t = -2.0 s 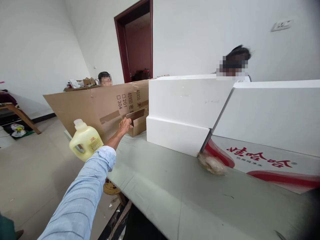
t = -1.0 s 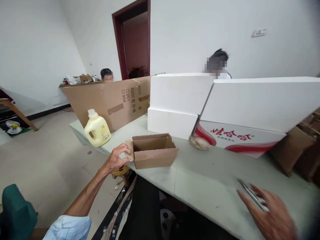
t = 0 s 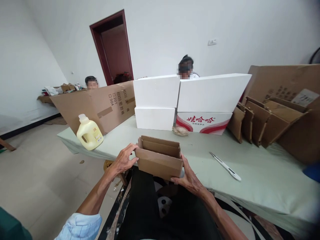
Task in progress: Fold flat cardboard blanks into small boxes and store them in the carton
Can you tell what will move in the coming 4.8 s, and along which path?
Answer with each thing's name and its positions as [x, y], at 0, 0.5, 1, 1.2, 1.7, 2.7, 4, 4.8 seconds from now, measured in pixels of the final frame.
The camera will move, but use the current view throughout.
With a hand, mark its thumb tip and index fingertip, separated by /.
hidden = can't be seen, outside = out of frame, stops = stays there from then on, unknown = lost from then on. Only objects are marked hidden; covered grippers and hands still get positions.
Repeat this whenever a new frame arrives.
small brown cardboard box: [159, 157] [167, 156] [172, 156] [172, 158] [165, 152] stops
white utility knife: [226, 167] [226, 167] [226, 167] [226, 167] [219, 160] [183, 151] [180, 150] [205, 141]
strip of clear tape: hidden hidden [172, 166] [172, 157] [164, 144] stops
left hand: [137, 157]/[140, 151] [135, 163]/[142, 146] [144, 166]/[156, 154] [147, 168]/[155, 146] [147, 165]/[149, 144] [149, 169]/[149, 153] [149, 171]/[150, 155] [147, 169]/[149, 150]
right hand: [171, 176]/[179, 151] [182, 160]/[180, 150] [191, 153]/[183, 156] [195, 150]/[183, 156] [214, 162]/[216, 163] [185, 155]/[181, 153] [179, 151]/[181, 152] [205, 146]/[203, 144]

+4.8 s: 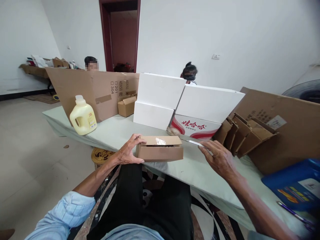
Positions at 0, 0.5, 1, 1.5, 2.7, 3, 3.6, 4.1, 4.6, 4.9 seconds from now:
small brown cardboard box: [160, 149] [161, 150] [160, 151] [160, 148] [159, 150] [158, 150] [161, 152] [158, 162] [154, 171] [156, 171]
white utility knife: [197, 144] [192, 163] [200, 169] stops
strip of clear tape: [161, 141] [160, 141] hidden hidden hidden hidden hidden [154, 143] [155, 157] [156, 160]
left hand: [142, 161]/[146, 143] [141, 163]/[148, 143] [140, 162]/[146, 141] [148, 148]/[151, 139] [160, 141]/[161, 145] [161, 141]/[160, 146] [160, 142]/[158, 146] [159, 138]/[152, 140] [160, 151]/[154, 151] [159, 160]/[155, 159]
right hand: [198, 148]/[196, 146] [194, 153]/[193, 148] [174, 154]/[174, 150] [172, 143]/[172, 148] [169, 143]/[170, 150] [169, 143]/[169, 150] [169, 144]/[168, 150] [173, 156]/[170, 164] [171, 160]/[172, 172] [171, 159]/[173, 172]

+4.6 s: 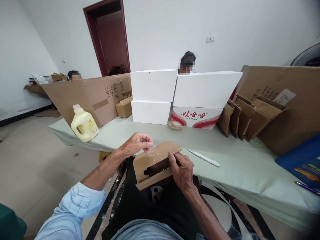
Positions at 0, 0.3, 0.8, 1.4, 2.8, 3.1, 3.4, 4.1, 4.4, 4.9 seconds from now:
small brown cardboard box: [155, 166] [156, 166] [157, 167] [158, 166] [157, 168] [158, 169] [159, 170] [170, 159] [168, 159] [164, 162]
strip of clear tape: [152, 153] [153, 155] [158, 157] hidden [145, 150] [146, 143] [158, 127] [181, 126] [180, 127] hidden
left hand: [155, 146]/[151, 147] [156, 154]/[153, 154] [158, 157]/[156, 157] [160, 165]/[159, 162] [149, 142]/[146, 148] [148, 137]/[146, 142] [159, 125]/[157, 129] [178, 124]/[179, 126] [178, 132]/[179, 129] [166, 125]/[170, 124]
right hand: [170, 153]/[173, 164] [170, 152]/[174, 165] [170, 152]/[173, 165] [170, 152]/[173, 165] [174, 156]/[180, 171] [177, 159]/[178, 173] [178, 163]/[180, 177] [183, 168]/[182, 171] [182, 167]/[180, 171] [183, 152]/[181, 165]

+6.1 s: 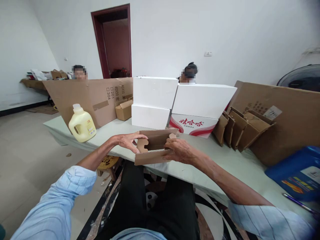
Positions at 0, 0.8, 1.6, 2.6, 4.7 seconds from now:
small brown cardboard box: [155, 147] [159, 149] [159, 150] outside [257, 130]
left hand: [139, 154]/[148, 141] [145, 143]/[134, 130] [146, 139]/[134, 128] [141, 148]/[139, 146] unknown
right hand: [164, 156]/[166, 152] [182, 146]/[185, 140] [176, 168]/[181, 173] [314, 174]/[305, 180] [238, 141]/[242, 144]

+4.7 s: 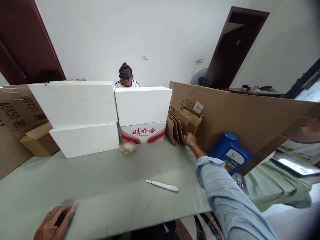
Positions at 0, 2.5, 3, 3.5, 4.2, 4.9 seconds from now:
small brown cardboard box: [190, 122] hidden hidden hidden [196, 149] [196, 149]
small brown cardboard box: [39, 139] [42, 131] outside [58, 213] outside outside

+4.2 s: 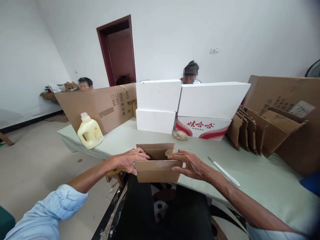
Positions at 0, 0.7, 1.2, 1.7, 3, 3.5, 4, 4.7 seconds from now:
small brown cardboard box: [158, 163] [162, 160] [163, 160] hidden [167, 164] [163, 160] [159, 162] [160, 161]
white utility knife: [225, 172] [225, 172] [225, 172] [225, 172] [225, 172] [225, 172] [221, 171] [211, 163]
left hand: [137, 175]/[150, 165] [143, 169]/[143, 155] [145, 167]/[143, 156] [142, 176]/[147, 142] [144, 171]/[153, 145] [146, 172]/[151, 149] [143, 170]/[145, 151] [144, 171]/[144, 150]
right hand: [172, 168]/[167, 159] [176, 160]/[176, 157] unknown

